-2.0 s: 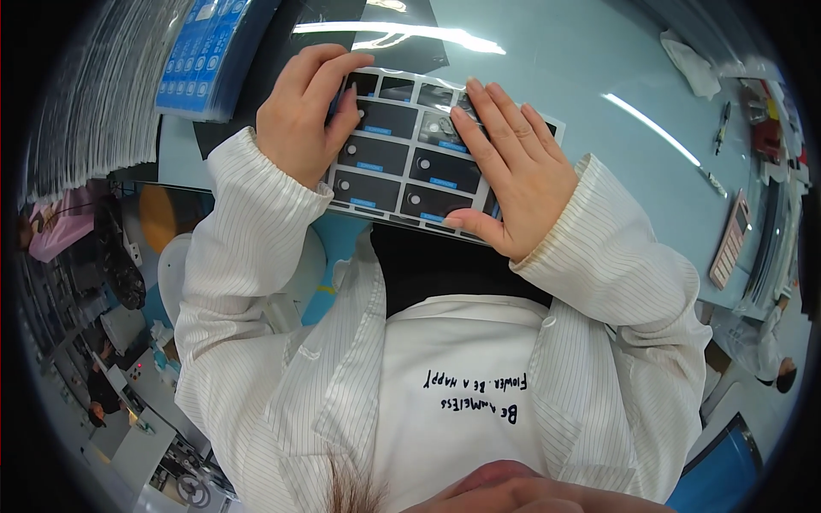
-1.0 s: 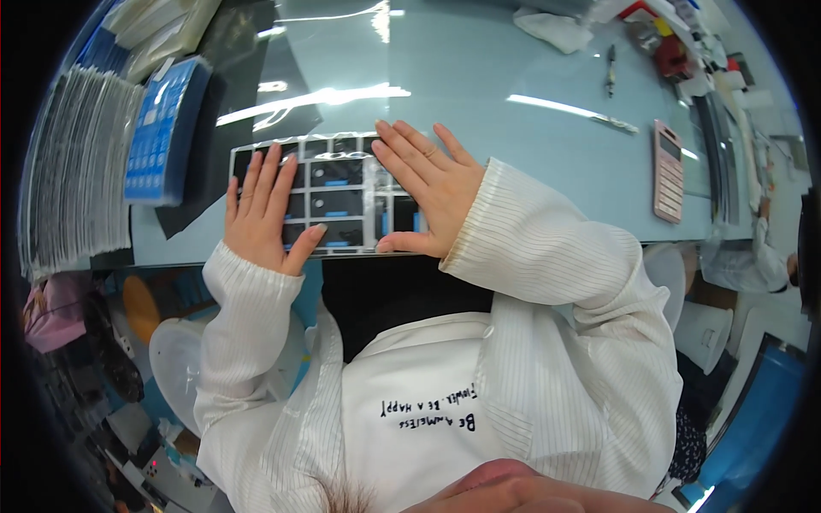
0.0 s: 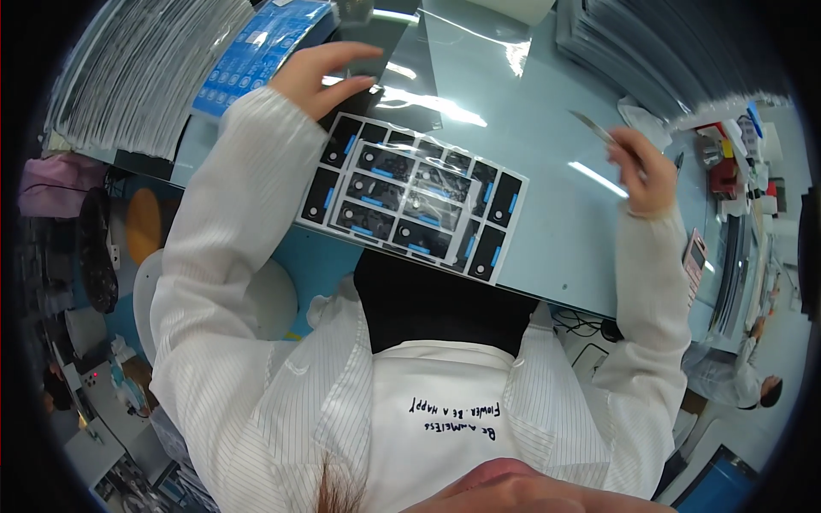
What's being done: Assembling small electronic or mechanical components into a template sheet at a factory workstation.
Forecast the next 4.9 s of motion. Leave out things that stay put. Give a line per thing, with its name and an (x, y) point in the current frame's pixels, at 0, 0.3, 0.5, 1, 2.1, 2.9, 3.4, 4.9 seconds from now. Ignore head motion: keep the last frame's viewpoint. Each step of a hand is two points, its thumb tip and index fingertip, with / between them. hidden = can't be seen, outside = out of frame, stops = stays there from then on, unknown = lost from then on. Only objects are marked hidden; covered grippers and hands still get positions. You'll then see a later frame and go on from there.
white template sheet with black and blue components: (413, 196) (413, 196) (413, 196) (413, 196) (411, 195) (412, 195) (418, 192) (510, 205)
white-handled craft knife: (600, 132) (448, 55) (438, 53) (601, 135) stops
small piece of clear film: (443, 87) (443, 94) (439, 95) (448, 93) (405, 173) (407, 179) (415, 181) hidden
left hand: (366, 80)/(377, 52) (400, 70)/(416, 25) (403, 70)/(419, 19) (396, 65)/(412, 56) (372, 230)/(370, 175) (382, 231)/(377, 149) (422, 207)/(423, 132) (399, 230)/(412, 238)
right hand: (615, 149)/(610, 136) (466, 61)/(458, 50) (457, 62)/(451, 52) (591, 170)/(607, 117) (439, 244)/(416, 187) (440, 268)/(416, 196) (448, 309)/(414, 201) (579, 236)/(578, 234)

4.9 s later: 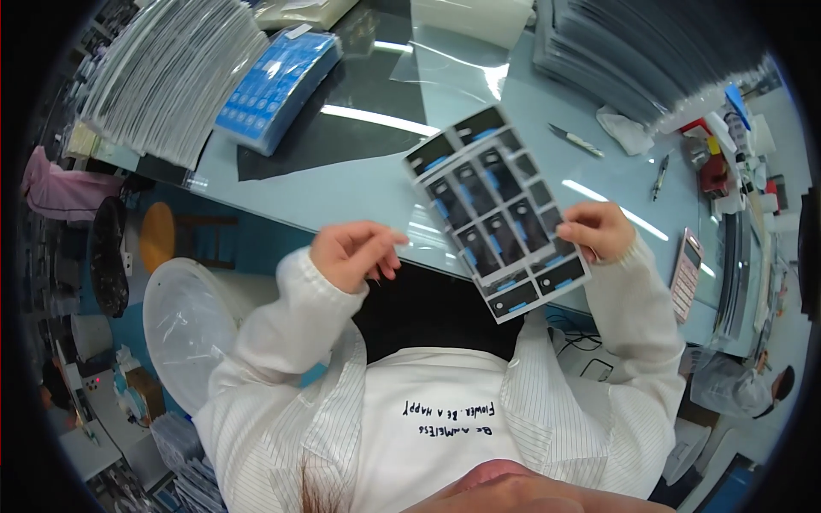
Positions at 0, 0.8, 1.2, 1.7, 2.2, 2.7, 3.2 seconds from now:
white template sheet with black and blue components: (494, 212) (549, 243) stops
roll of clear film: (475, 17) (475, 17) (456, 3) (462, 0) outside outside outside
long sheet of clear film: hidden (464, 72) (446, 91) (425, 154) (415, 190) (430, 169) (410, 202)
left hand: (390, 233)/(403, 241) (439, 87)/(440, 87) (419, 134)/(416, 132) (393, 245)/(393, 235) (376, 325)/(387, 303) (386, 316)/(393, 290) (399, 317)/(412, 295)
right hand: (560, 235)/(560, 234) (497, 76)/(494, 65) (452, 39)/(450, 25) (463, 39)/(465, 14) (446, 32)/(463, 7) (467, 39)/(488, 7) (617, 163)/(619, 141)

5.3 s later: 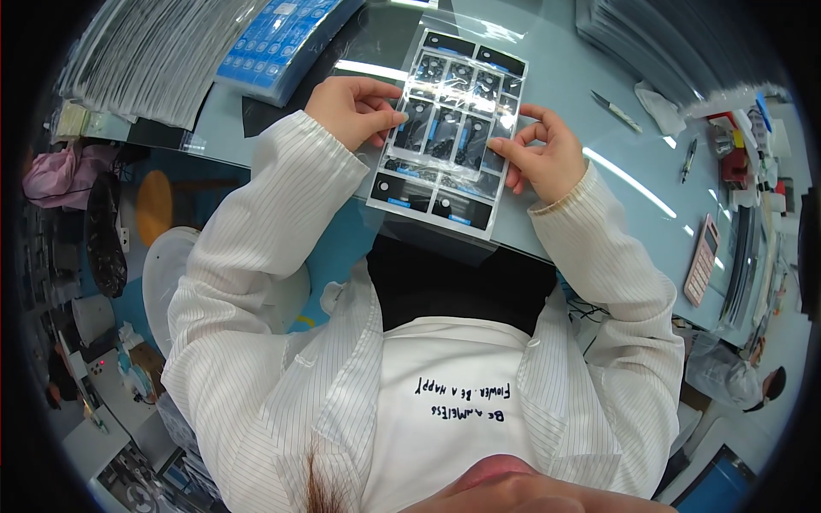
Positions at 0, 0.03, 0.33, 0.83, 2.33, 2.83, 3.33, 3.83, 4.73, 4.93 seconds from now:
long sheet of clear film: (443, 160) (443, 160) (443, 160) (443, 160) (443, 160) (412, 223) (439, 182) (439, 166) (441, 157) (458, 121)
left hand: (399, 120)/(396, 95) (399, 120)/(397, 95) (398, 118)/(397, 96) (399, 115)/(398, 93) (309, 120)/(309, 104) (325, 189)/(344, 155) (386, 157)/(384, 149) (388, 152)/(378, 149) (378, 151)/(372, 125) (410, 184)/(435, 136)
right hand: (495, 144)/(519, 115) (495, 145)/(519, 115) (494, 146)/(521, 117) (493, 146)/(521, 118) (491, 255)/(470, 207) (482, 245)/(475, 234) (505, 190)/(509, 182) (501, 178)/(504, 168) (498, 184)/(487, 154) (450, 221)/(439, 176)

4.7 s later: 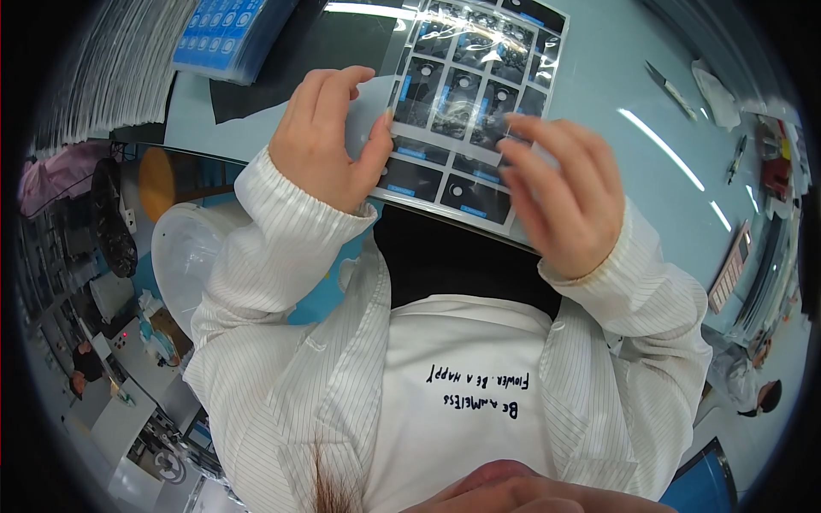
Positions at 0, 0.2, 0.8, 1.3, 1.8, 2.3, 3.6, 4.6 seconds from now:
white-handled craft knife: (671, 91) (671, 91) (671, 91) (671, 91) (661, 88) outside (625, 15) hidden
long sheet of clear film: (457, 139) (481, 92) (481, 92) (481, 92) (481, 92) (484, 24) (504, 1) (477, 35)
left hand: (378, 123)/(368, 92) (419, 166)/(449, 110) (446, 222)/(438, 111) (494, 255)/(492, 152) (408, 172)/(419, 80) outside outside outside
right hand: (528, 169)/(518, 137) (467, 209)/(455, 157) (525, 274)/(545, 176) (535, 311)/(532, 227) (677, 112)/(671, 88) outside (621, 17)/(637, 24) (592, 38)/(572, 12)

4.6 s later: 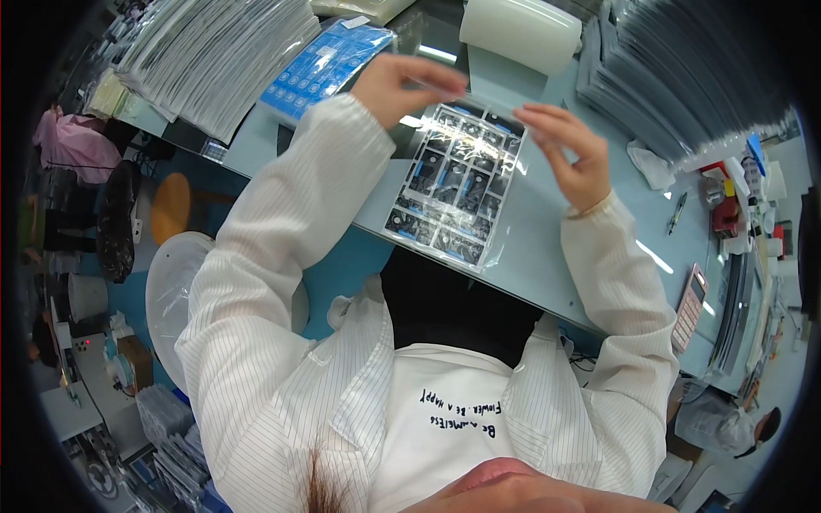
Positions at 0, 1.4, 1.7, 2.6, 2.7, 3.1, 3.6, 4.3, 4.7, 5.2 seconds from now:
white template sheet with black and blue components: (455, 180) (455, 180) (455, 180) (455, 180) (455, 180) (455, 180) (454, 177) (564, 226) (567, 251) (567, 254)
long sheet of clear film: (468, 139) (456, 172) (461, 178) (461, 178) (461, 178) (461, 178) hidden hidden hidden hidden
left hand: (445, 102)/(460, 76) (387, 174)/(410, 154) (488, 135)/(499, 104) (433, 215)/(447, 153) (430, 218)/(446, 158) (434, 185)/(445, 133) (400, 256)/(401, 279) (502, 228)/(504, 204) (510, 206)/(510, 159) (493, 249)/(497, 231)
right hand: (537, 136)/(525, 120) (494, 246)/(491, 183) (470, 140)/(478, 103) (494, 231)/(511, 161) (500, 230)/(513, 166) (527, 156)/(536, 125) (492, 103)/(501, 99) (654, 255)/(654, 228) (644, 300)/(658, 277) (657, 293)/(664, 280)

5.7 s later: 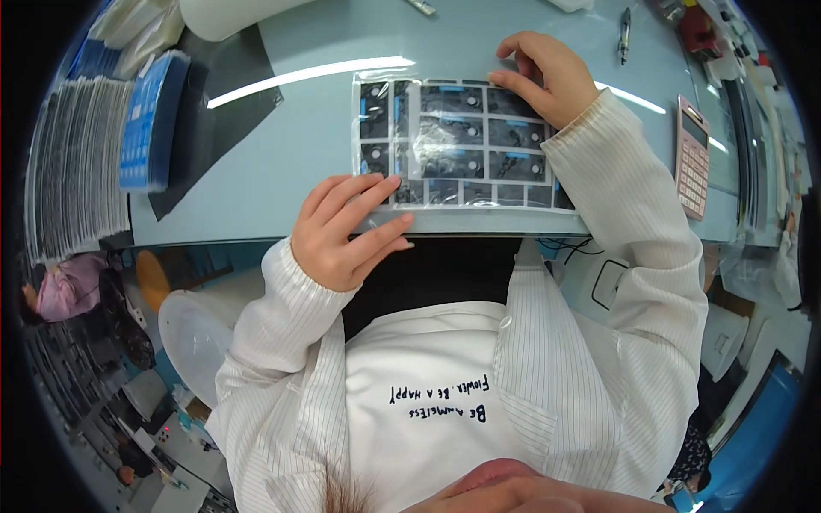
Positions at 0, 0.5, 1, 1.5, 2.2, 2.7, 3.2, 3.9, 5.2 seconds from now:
white template sheet with black and blue components: (464, 144) (462, 141) (459, 138) (459, 136) (439, 163) stops
left hand: (398, 238)/(403, 213) (406, 278)/(404, 272) (348, 240)/(354, 222) (360, 226)/(345, 178) (366, 234)/(375, 249) stops
right hand: (500, 77)/(508, 59) (473, 87)/(487, 68) (459, 90)/(461, 60) (451, 51)/(462, 45) (434, 61)/(444, 58) (431, 64)/(442, 59) (433, 66)/(446, 63) stops

